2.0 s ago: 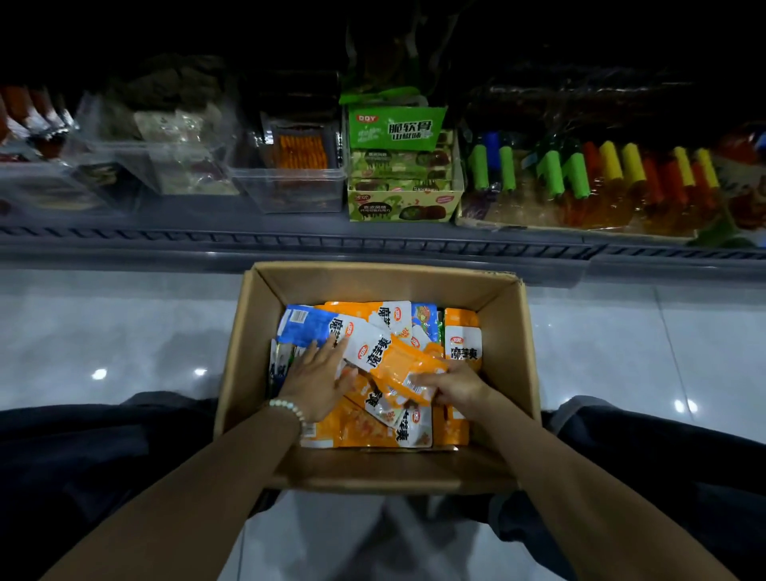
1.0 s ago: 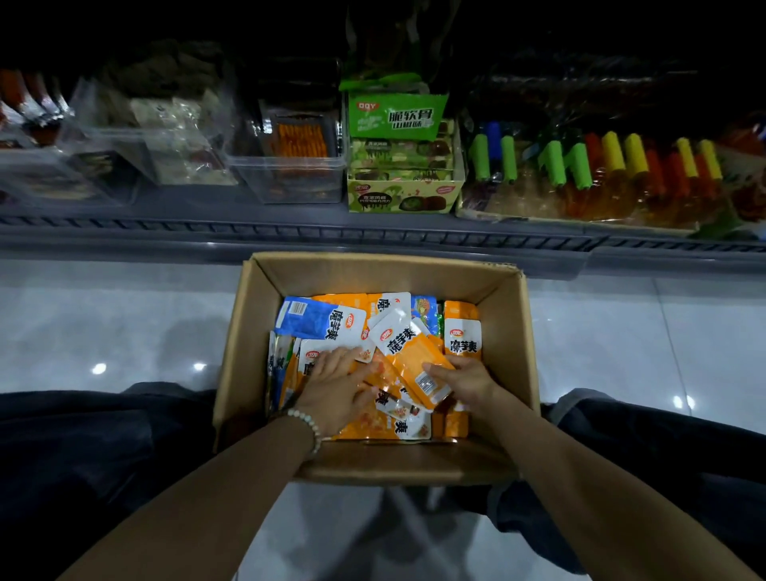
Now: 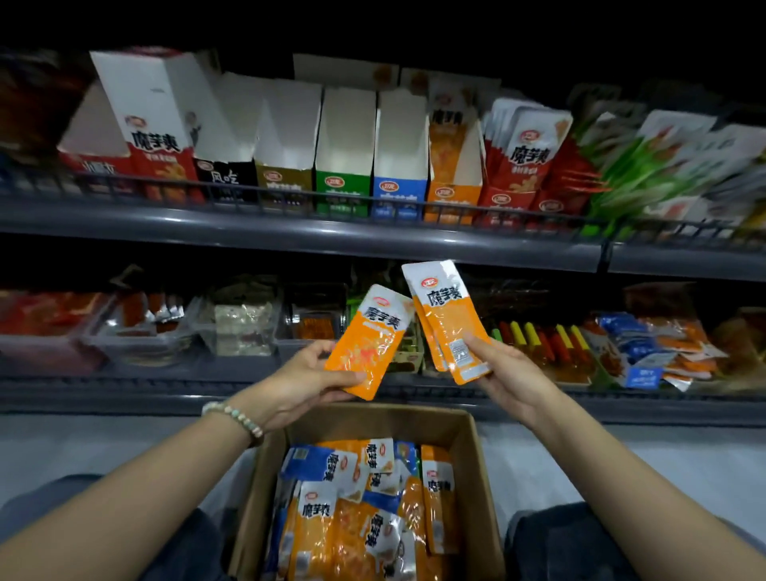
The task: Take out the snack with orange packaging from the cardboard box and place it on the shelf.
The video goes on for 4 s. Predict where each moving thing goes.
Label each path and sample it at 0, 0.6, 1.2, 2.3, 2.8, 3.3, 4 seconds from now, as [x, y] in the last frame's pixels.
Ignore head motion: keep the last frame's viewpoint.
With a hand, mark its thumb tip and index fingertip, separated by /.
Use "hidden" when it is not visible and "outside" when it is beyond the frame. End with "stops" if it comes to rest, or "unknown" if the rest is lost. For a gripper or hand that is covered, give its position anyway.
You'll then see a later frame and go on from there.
bunch of orange snack packets: [446, 321] [389, 330] [368, 343] [410, 287] [423, 178] [461, 92] [471, 74]
left hand: [364, 379]/[356, 351] [387, 330]/[388, 327] [386, 317]/[402, 326] [407, 294]/[405, 269] [423, 171]/[421, 146] [460, 75]/[462, 40] [441, 127]/[408, 90]
right hand: [462, 337]/[450, 337] [408, 328]/[399, 329] [372, 345]/[372, 311] [418, 281]/[428, 254] [432, 158]/[500, 41] [467, 81]/outside [477, 70]/[489, 1]

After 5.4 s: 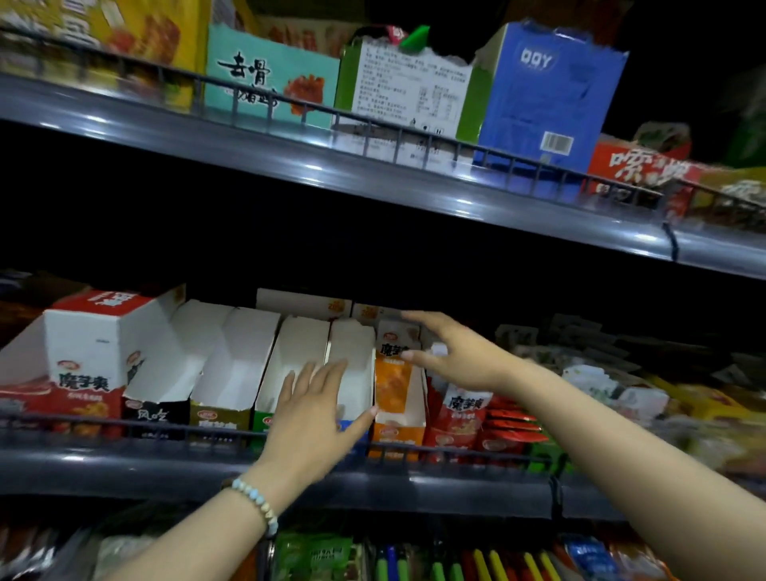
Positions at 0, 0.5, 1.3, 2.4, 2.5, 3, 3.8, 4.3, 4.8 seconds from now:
left hand: [380, 412]/[348, 350] outside outside outside outside outside outside outside outside
right hand: [402, 351]/[401, 306] outside outside outside outside outside outside outside outside

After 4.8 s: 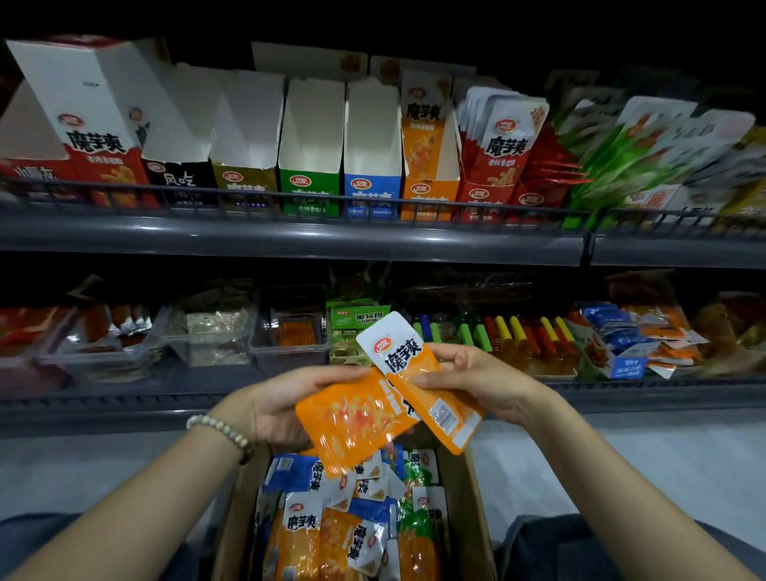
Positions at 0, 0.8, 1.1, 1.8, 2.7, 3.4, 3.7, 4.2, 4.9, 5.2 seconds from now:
bunch of orange snack packets: [389, 398] [377, 359] [373, 359] [384, 342] [407, 222] [453, 52] [487, 38] [431, 100] [423, 133] [422, 143]
left hand: [377, 383]/[394, 399] [365, 344]/[378, 346] [365, 344]/[371, 341] [356, 317]/[371, 328] [403, 227]/[395, 195] [410, 35]/[412, 34] [390, 91]/[375, 69] [417, 141]/[403, 89] [414, 142]/[404, 93] [409, 137]/[386, 93]
right hand: [412, 382]/[398, 354] [411, 316]/[387, 321] [381, 348]/[387, 314] [394, 337]/[389, 330] [412, 178]/[474, 60] [468, 33]/outside [494, 34]/outside [426, 94]/[437, 34] [425, 109]/[416, 55] [425, 72]/[431, 42]

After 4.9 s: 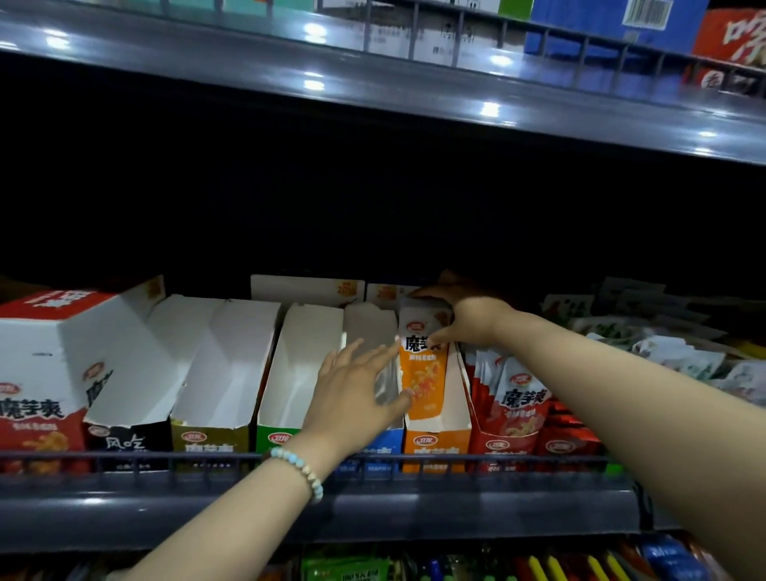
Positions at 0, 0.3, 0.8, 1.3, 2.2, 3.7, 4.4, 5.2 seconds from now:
bunch of orange snack packets: [423, 357] [426, 382] stops
left hand: [415, 382]/[402, 328] [411, 390]/[384, 335] outside outside outside outside outside outside
right hand: [424, 336]/[412, 285] [425, 319]/[427, 285] outside/[382, 530] outside outside outside outside outside

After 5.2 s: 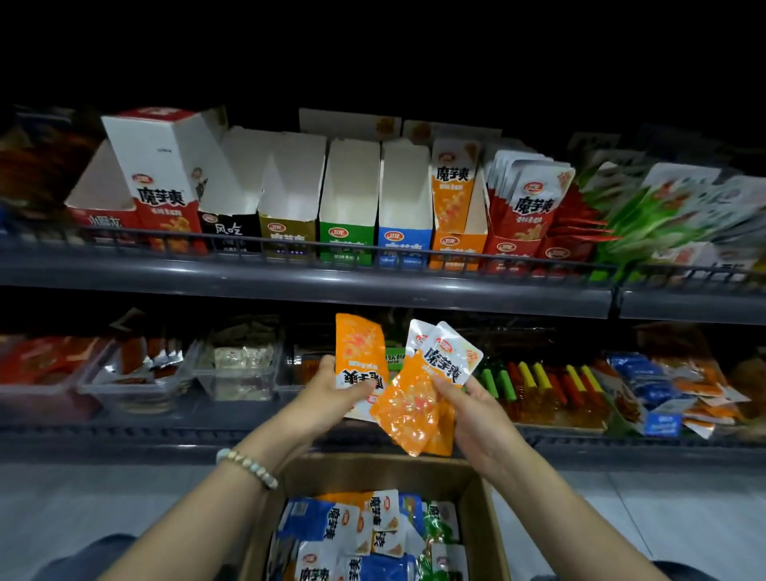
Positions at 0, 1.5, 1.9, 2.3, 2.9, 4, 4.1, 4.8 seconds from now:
bunch of orange snack packets: [407, 383] [399, 378] [408, 326] [451, 216] [503, 120] [455, 199] stops
left hand: [377, 379]/[363, 365] [401, 378]/[395, 343] [402, 327]/[398, 285] [445, 219]/[434, 164] [428, 165]/[392, 123] [445, 207]/[381, 152] [446, 208]/[381, 152] [369, 379]/[339, 331]
right hand: [429, 374]/[426, 364] [410, 353]/[410, 346] [415, 304]/[431, 238] [461, 228]/[468, 128] [508, 126]/[532, 78] [451, 181]/[459, 135] [452, 172]/[463, 130] [432, 330]/[439, 262]

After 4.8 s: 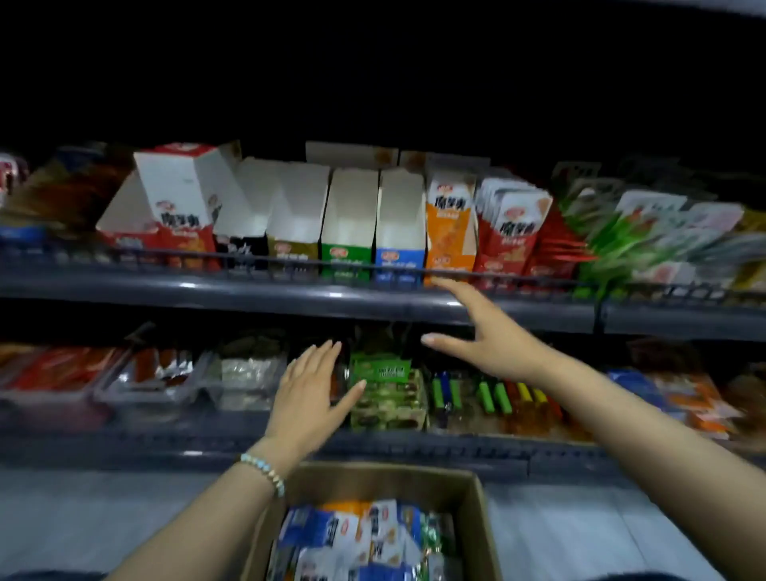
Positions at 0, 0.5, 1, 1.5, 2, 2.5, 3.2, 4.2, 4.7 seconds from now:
bunch of orange snack packets: [316, 567] [316, 567] [316, 567] [286, 533] [332, 542] [346, 494] [385, 413] [369, 377] [361, 374]
left hand: [365, 380]/[339, 338] [288, 510]/[267, 470] [283, 529]/[257, 492] [284, 521]/[263, 497] [283, 527]/[259, 493] [360, 487]/[367, 492] [387, 382]/[390, 381] [389, 357]/[403, 391] [386, 386]/[391, 382]
right hand: [422, 335]/[430, 274] [342, 508]/[358, 470] [320, 575]/outside [310, 570]/[320, 570] [367, 566]/[372, 567] [381, 481]/[379, 473] [404, 388]/[392, 386] [402, 332]/[374, 315] [388, 347]/[390, 335]

